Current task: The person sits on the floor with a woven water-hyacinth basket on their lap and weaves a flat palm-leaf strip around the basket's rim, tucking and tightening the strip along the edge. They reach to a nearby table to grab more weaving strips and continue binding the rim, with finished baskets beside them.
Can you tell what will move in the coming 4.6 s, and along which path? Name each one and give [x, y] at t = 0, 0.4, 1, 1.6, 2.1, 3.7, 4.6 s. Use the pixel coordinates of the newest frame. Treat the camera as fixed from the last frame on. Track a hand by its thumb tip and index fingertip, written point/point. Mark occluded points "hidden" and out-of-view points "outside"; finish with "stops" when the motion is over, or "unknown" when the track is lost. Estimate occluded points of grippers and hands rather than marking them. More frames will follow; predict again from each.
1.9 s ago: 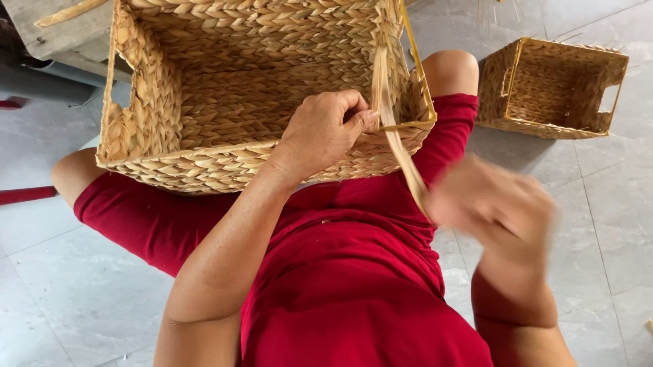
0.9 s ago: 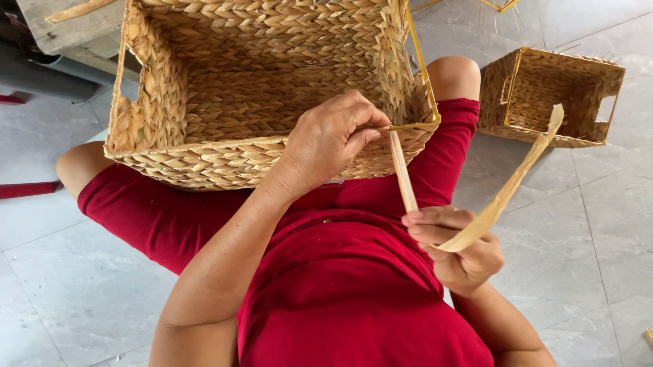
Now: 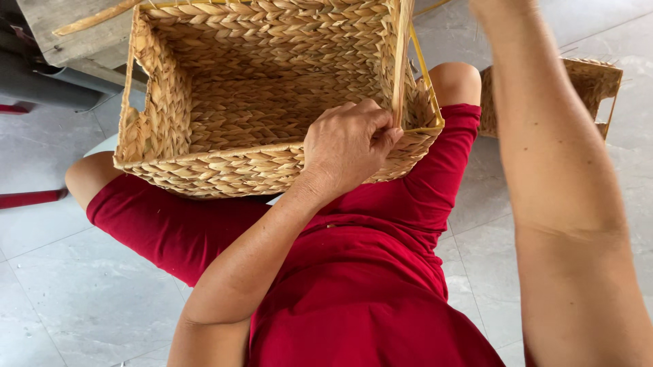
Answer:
flat palm-leaf strip: [402, 51] [404, 50] [404, 61] [388, 75] [449, 241] [456, 64] [438, 61]
left hand: [403, 131]/[388, 131] [392, 134]/[379, 133] [393, 146]/[380, 127] [391, 128]/[380, 129] [397, 125]/[379, 130] [395, 144]/[386, 134] [392, 150]/[384, 131]
right hand: outside [435, 7]/[431, 18] [411, 29]/[406, 39] [415, 134]/[423, 108] [503, 239]/[503, 234] outside/[486, 21] [413, 41]/[411, 54]

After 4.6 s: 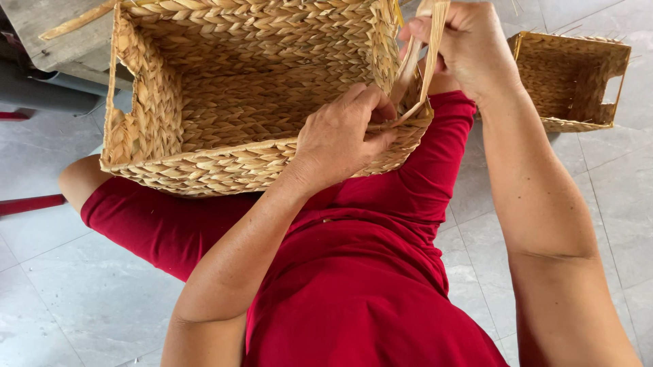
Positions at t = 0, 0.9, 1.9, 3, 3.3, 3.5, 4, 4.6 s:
flat palm-leaf strip: [435, 41] [412, 40] [444, 206] [422, 44] [451, 41] [438, 49] [419, 56] [419, 66]
left hand: [391, 136]/[382, 117] [402, 120]/[391, 118] [393, 115]/[385, 113] [410, 128]/[400, 120] [414, 134]/[399, 123] [409, 136]/[398, 126] [411, 136]/[396, 122] [401, 121]/[391, 118]
right hand: [408, 22]/[406, 36] [448, 78]/[453, 45] [411, 167]/[412, 157] unknown

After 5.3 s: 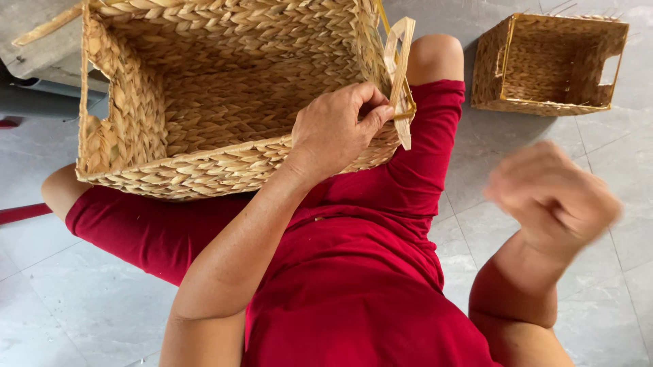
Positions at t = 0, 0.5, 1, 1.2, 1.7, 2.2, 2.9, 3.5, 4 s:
flat palm-leaf strip: [401, 71] [421, 192] [404, 185] [514, 205] [459, 47] [450, 35] [422, 44] [415, 40] [424, 43]
left hand: [391, 110]/[381, 112] [391, 108]/[381, 112] [392, 105]/[381, 111] [390, 110]/[380, 109] [387, 122]/[387, 113] [403, 121]/[391, 112] [397, 125]/[382, 97] [399, 131]/[390, 104] [403, 115]/[392, 105]
right hand: [480, 177]/[496, 179] [441, 213]/[434, 206] [394, 154]/[393, 144] [430, 157]/[426, 149] [476, 17]/[473, 25] unknown

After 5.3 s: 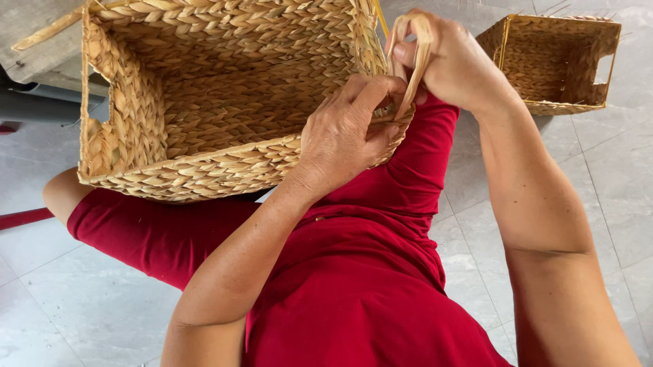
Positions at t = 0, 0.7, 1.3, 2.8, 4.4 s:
flat palm-leaf strip: [420, 46] [429, 51] [449, 38] [394, 73] [462, 45]
left hand: [400, 129]/[398, 92] [391, 110]/[384, 91] [381, 107]/[379, 93] [401, 106]/[385, 110] [403, 121]/[395, 114]
right hand: [395, 45]/[395, 46] [399, 105]/[401, 85] [408, 87]/[402, 63] [423, 138]/[436, 133] unknown

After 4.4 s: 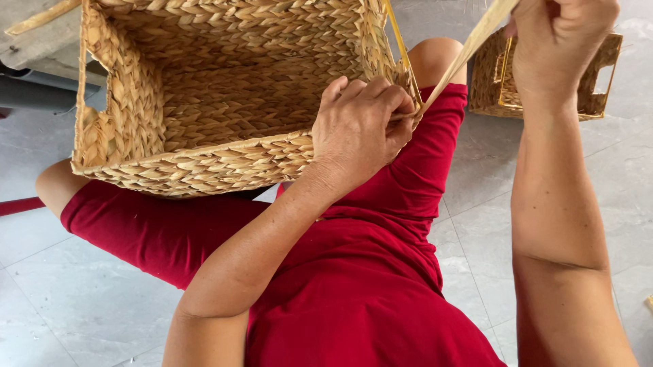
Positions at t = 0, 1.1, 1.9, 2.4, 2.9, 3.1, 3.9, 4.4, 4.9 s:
large woven basket: [243, 92] [243, 91] [244, 89] [247, 89] [243, 87] [241, 90] [242, 89] [217, 114] [188, 149]
flat palm-leaf strip: [471, 46] [436, 64] [461, 175] [509, 139] [493, 112] [484, 109] [472, 109] [391, 27] [361, 164]
left hand: [407, 121]/[401, 113] [421, 117]/[405, 112] [413, 108]/[393, 102] [397, 128]/[383, 116] [330, 149]/[318, 128] [385, 155]/[364, 117] [402, 140]/[383, 121] [361, 174]/[326, 191] [171, 230]/[177, 214]

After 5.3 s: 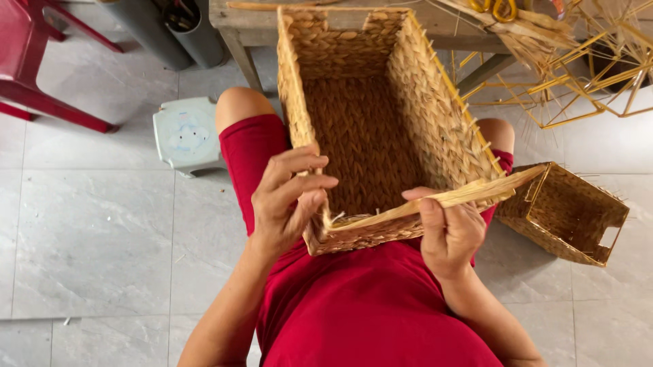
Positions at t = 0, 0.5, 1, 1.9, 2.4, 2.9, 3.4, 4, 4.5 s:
flat palm-leaf strip: [444, 201] [459, 190] [341, 131] [319, 155] [318, 169] [315, 184] [331, 275] [346, 271] [316, 293]
left hand: [325, 190]/[327, 183] [325, 219]/[324, 205] [303, 200]/[302, 194] [316, 206]/[301, 194] [320, 211]/[316, 205] [305, 207]/[297, 199] [308, 205]/[304, 202] [315, 211]/[312, 195] [312, 206]/[313, 193]
right hand: [429, 193]/[417, 190] [435, 190]/[430, 164] [363, 89]/[355, 85] [327, 132]/[316, 137] [323, 156]/[318, 163] [337, 219]/[328, 215] [346, 334]/[332, 333] [343, 281]/[336, 264] [315, 306]/[298, 294]

